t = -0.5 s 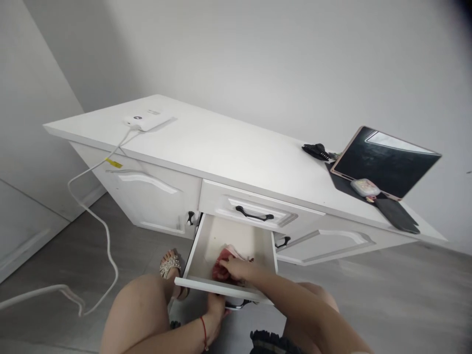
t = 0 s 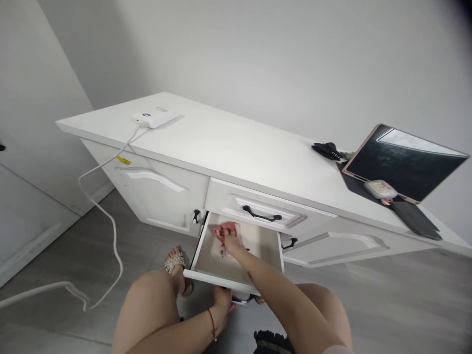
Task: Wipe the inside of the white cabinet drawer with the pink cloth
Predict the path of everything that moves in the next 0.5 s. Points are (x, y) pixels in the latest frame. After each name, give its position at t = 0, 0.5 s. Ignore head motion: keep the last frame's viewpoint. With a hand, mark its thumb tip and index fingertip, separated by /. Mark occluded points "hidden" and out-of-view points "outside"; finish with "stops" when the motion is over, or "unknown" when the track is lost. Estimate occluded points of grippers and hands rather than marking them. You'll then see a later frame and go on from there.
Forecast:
pink cloth: (226, 234) (256, 246)
left hand: (232, 286)/(232, 284) (235, 278)/(234, 272)
right hand: (228, 246)/(229, 230) (259, 246)/(253, 236)

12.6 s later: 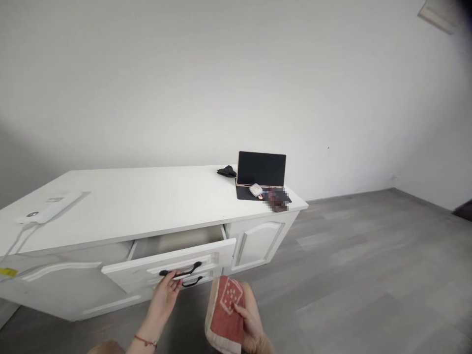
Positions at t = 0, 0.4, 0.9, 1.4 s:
pink cloth: (226, 313) (238, 317) (208, 290) (173, 257)
white drawer with black handle: (177, 265) (175, 284) (178, 314) (178, 318)
left hand: (175, 274)/(174, 271) (173, 301)/(170, 297) (175, 332)/(165, 339) (174, 336)/(168, 343)

